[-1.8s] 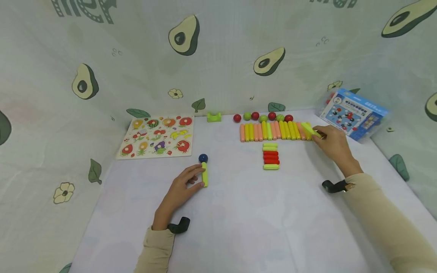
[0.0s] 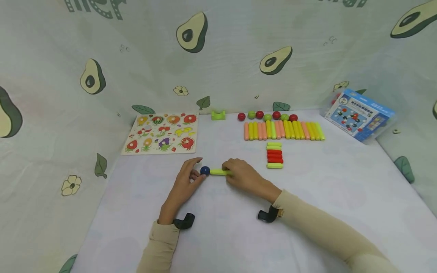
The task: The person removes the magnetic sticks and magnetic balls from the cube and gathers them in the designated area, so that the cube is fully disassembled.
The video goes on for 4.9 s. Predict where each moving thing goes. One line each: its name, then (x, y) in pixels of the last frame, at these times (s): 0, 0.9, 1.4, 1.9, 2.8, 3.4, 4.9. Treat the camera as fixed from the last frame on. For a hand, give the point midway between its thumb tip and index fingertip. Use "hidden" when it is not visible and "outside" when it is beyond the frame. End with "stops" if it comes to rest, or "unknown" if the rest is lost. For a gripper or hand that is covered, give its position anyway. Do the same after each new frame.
yellow-green magnetic stick: (220, 172) (245, 159) (296, 135) (327, 126) (324, 128) (328, 129) hidden
blue magnetic ball: (205, 171) (208, 173) (208, 173) (208, 173) (209, 171) (240, 162) (306, 117)
left hand: (204, 170) (209, 175) (209, 175) (209, 175) (209, 173) (239, 163) (223, 171)
right hand: (225, 174) (251, 163) (302, 138) (335, 127) (326, 133) (256, 165) (309, 118)

